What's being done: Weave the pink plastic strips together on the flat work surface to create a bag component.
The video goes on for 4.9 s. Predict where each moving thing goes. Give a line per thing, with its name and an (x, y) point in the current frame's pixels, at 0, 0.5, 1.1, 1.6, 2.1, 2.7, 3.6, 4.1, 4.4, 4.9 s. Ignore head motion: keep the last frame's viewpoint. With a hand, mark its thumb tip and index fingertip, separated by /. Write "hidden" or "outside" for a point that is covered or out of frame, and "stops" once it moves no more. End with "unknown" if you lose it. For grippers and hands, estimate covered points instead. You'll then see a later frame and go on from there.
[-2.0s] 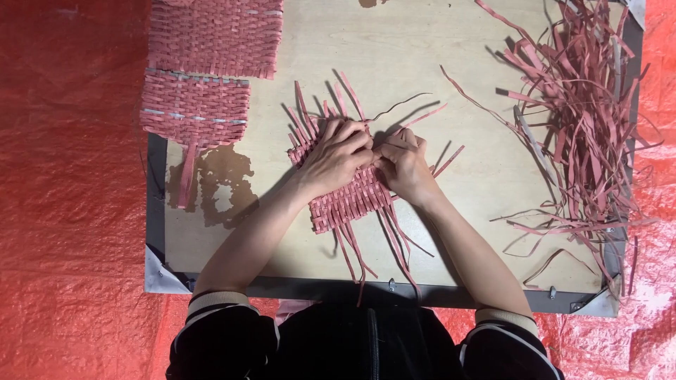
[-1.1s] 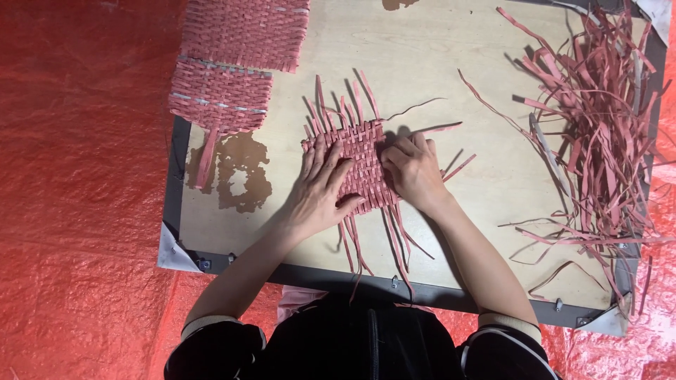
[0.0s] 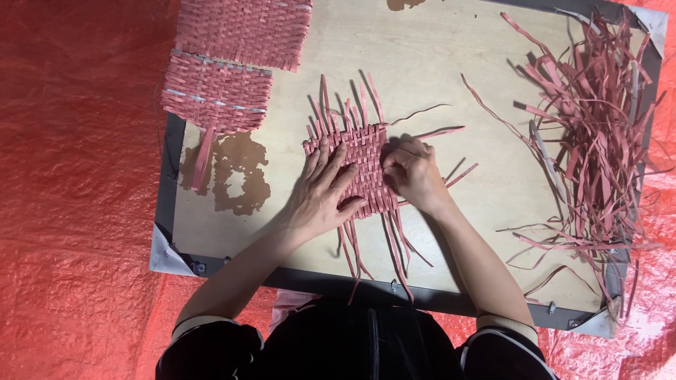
left hand: (364, 201)/(355, 169) (364, 202)/(361, 171) (363, 201)/(359, 172) (364, 200)/(358, 171) (364, 196)/(358, 170) (359, 192)/(362, 171) (366, 213)/(369, 176) (368, 211)/(375, 177) stops

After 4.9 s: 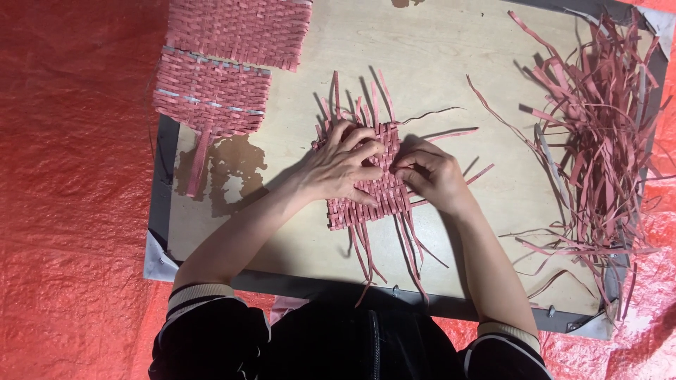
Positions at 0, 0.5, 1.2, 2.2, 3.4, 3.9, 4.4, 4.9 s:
left hand: (374, 209)/(377, 177) (375, 210)/(374, 177) (376, 209)/(377, 175) (374, 209)/(378, 173) (374, 209)/(375, 170) (344, 189)/(350, 175) (353, 190)/(351, 179) (367, 193)/(359, 178)

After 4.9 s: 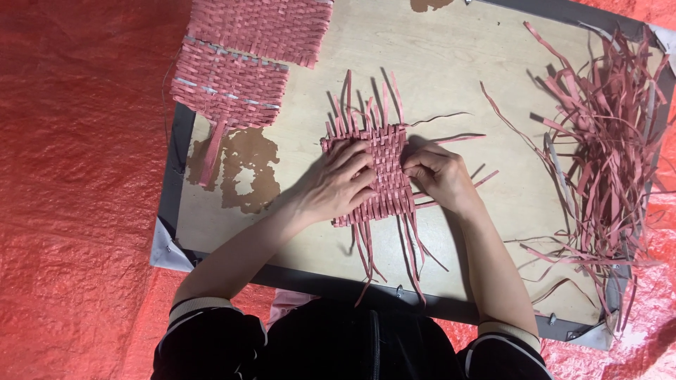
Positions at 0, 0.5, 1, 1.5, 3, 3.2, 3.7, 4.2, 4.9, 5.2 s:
left hand: (376, 193)/(369, 178) (376, 209)/(368, 180) (376, 213)/(369, 175) (369, 178)/(361, 177) (358, 167)/(362, 170) (359, 167)/(361, 171) (356, 166)/(360, 174) (348, 164)/(373, 174) stops
right hand: (399, 171)/(400, 168) (400, 169)/(401, 169) (393, 170)/(399, 166) (387, 169)/(382, 164) (395, 167)/(394, 163) stops

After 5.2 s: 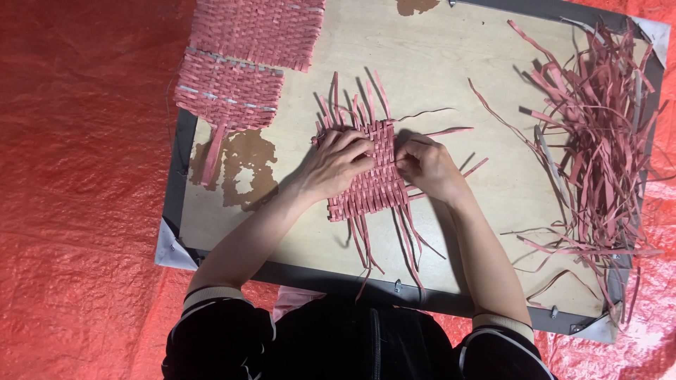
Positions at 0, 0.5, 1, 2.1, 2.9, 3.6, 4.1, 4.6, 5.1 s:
small pink woven panel with loose strip ends: (360, 171) (360, 171) (362, 172) (364, 173) (364, 172) (361, 176) (360, 177) (378, 180) (372, 173)
left hand: (350, 160)/(371, 166) (350, 162)/(371, 166) (357, 177)/(360, 176) (361, 173)/(367, 169) (357, 190)/(360, 170) (355, 178)/(354, 174) (354, 180)/(353, 182) (350, 173)/(337, 157) (344, 183)/(333, 151)
right hand: (396, 166)/(397, 162) (394, 166)/(396, 164) (397, 169)/(398, 161) (400, 168)/(402, 163) (397, 168)/(396, 167) (394, 170)/(398, 169) (395, 172)/(399, 169) (415, 191)/(415, 191) (407, 185)/(409, 180)

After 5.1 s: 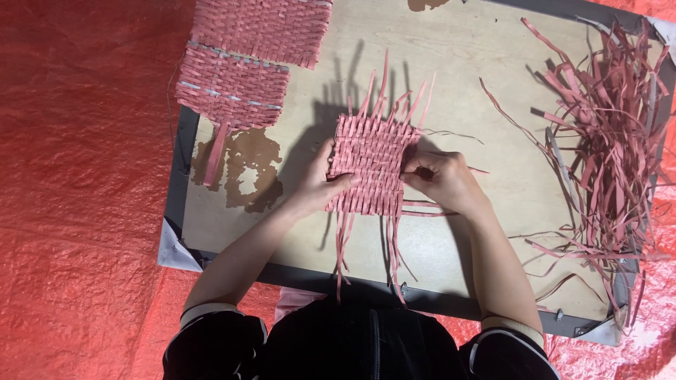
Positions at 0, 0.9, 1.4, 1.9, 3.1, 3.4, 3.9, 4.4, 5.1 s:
left hand: (342, 176)/(331, 143) (349, 176)/(333, 140) (351, 172)/(335, 133) (341, 174)/(326, 139) (344, 170)/(327, 132) (345, 166)/(324, 127) (344, 171)/(327, 133) (345, 170)/(327, 133) (344, 165)/(326, 127)
right hand: (406, 178)/(407, 172) (367, 177)/(373, 170) (365, 182)/(370, 170) (370, 183)/(369, 171) (402, 177)/(405, 169) (416, 173)/(418, 166) (412, 172)/(411, 163) (402, 167)/(405, 161) (417, 165)/(411, 155)

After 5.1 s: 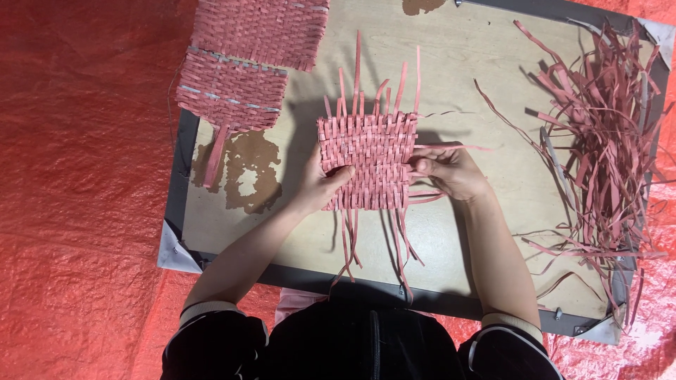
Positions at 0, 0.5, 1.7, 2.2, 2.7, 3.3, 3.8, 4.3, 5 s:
left hand: (344, 168)/(326, 130) (341, 172)/(321, 139) (353, 170)/(366, 171) (351, 172)/(365, 177) (346, 166)/(373, 174) (349, 167)/(365, 178) (358, 175)/(355, 174) (353, 175)/(356, 175) (353, 168)/(361, 170)
right hand: (416, 167)/(410, 157) (408, 162)/(419, 163) (370, 183)/(374, 169) (369, 186)/(373, 173) (383, 181)/(384, 173) (392, 177)/(398, 176) (392, 176)/(402, 173) (391, 177)/(400, 174) (404, 176)/(401, 174)

